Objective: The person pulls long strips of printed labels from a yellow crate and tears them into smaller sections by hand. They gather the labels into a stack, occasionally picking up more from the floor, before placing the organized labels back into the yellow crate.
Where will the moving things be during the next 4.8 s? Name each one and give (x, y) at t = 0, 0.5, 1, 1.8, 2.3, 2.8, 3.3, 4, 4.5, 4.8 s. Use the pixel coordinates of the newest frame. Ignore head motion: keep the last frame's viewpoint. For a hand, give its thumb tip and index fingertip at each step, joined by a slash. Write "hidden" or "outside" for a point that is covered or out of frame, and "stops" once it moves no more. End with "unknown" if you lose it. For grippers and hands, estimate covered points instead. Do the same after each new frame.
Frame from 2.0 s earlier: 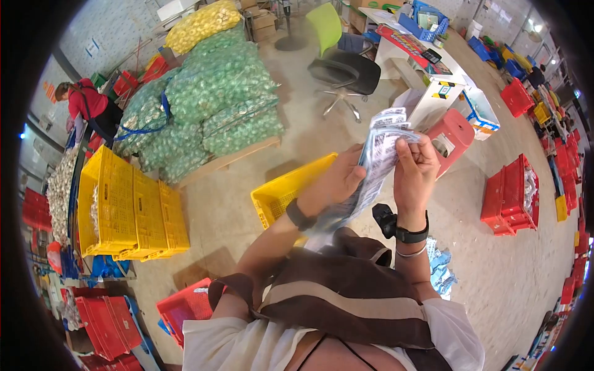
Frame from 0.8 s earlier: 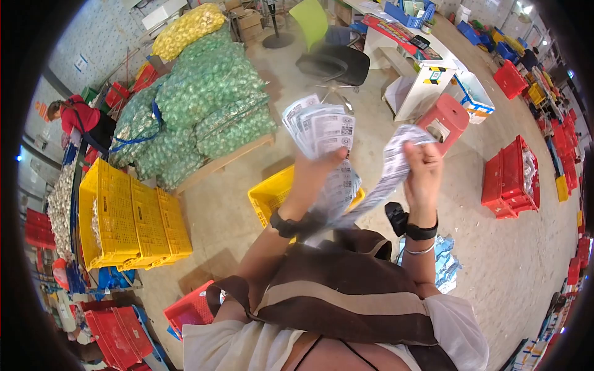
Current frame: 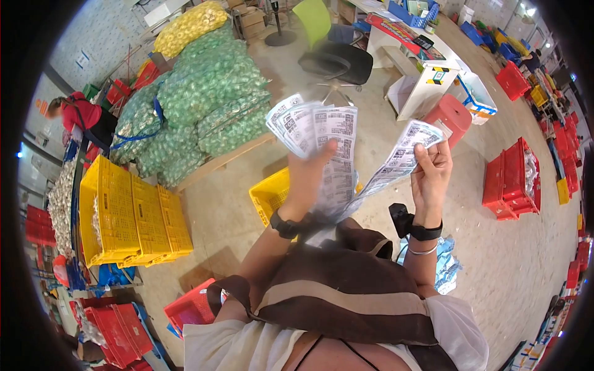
bundle of printed label strips: (338, 167) (345, 168) (347, 175) (349, 170) (363, 181) (368, 171) (349, 169) (346, 173) (347, 173) (368, 175)
left hand: (337, 145)/(329, 128) (341, 155)/(329, 132) (337, 163)/(331, 141) (339, 152)/(331, 133) (333, 149)/(326, 133) (336, 151)/(328, 133) (348, 158)/(342, 136) (346, 159)/(337, 137) (341, 154)/(335, 135) (333, 149)/(326, 130)
right hand: (415, 146)/(424, 133) (372, 162)/(369, 152) (363, 162)/(364, 154) (386, 149)/(388, 138) (389, 153)/(393, 135) (397, 142)/(399, 131) (373, 151)/(373, 141) (372, 155)/(371, 146) (374, 156)/(374, 146) (406, 140)/(413, 129)

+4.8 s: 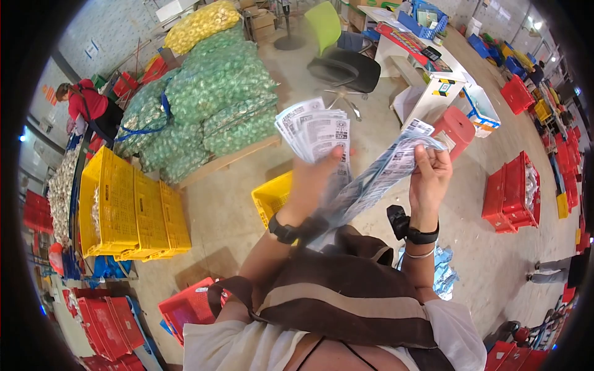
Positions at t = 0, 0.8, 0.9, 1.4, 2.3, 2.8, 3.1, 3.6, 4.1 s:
bundle of printed label strips: (377, 180) (373, 186) (360, 181) (377, 177) (380, 184) (380, 181) (362, 177) (369, 183) (358, 177)
right hand: (415, 148)/(422, 138) (405, 154)/(407, 147) (385, 158)/(384, 151) (412, 147)/(413, 138) (408, 155)/(415, 146) (413, 149)/(422, 144) (386, 157)/(395, 135) (403, 154)/(403, 144) (384, 153)/(384, 145)

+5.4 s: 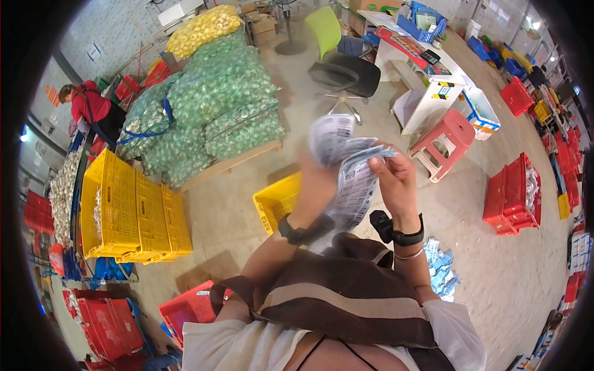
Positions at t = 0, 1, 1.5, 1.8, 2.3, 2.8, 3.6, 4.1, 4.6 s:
bundle of printed label strips: (354, 178) (375, 183) (307, 166) (299, 157) (285, 141) (396, 113) (282, 96) (230, 144) (300, 154)
left hand: (354, 156)/(344, 139) (314, 135)/(331, 134) (311, 95)/(308, 84) unknown
right hand: (373, 161)/(371, 149) (419, 146)/(417, 134) (305, 78)/(301, 71) unknown

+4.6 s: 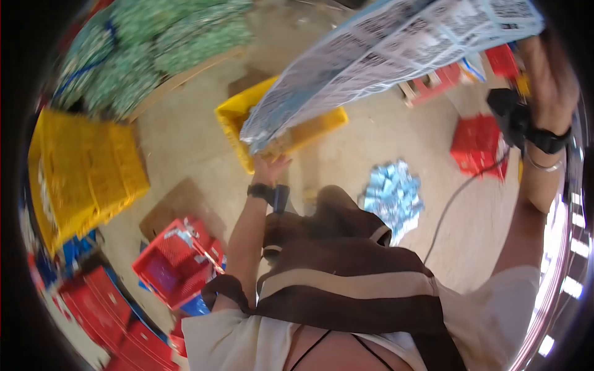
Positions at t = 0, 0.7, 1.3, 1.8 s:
bundle of printed label strips: (371, 60) (392, 231) (336, 232) (291, 202)
left hand: (255, 146)/(273, 146) (322, 144)/(339, 144) (307, 186)/(321, 183) (290, 104)/(300, 99)

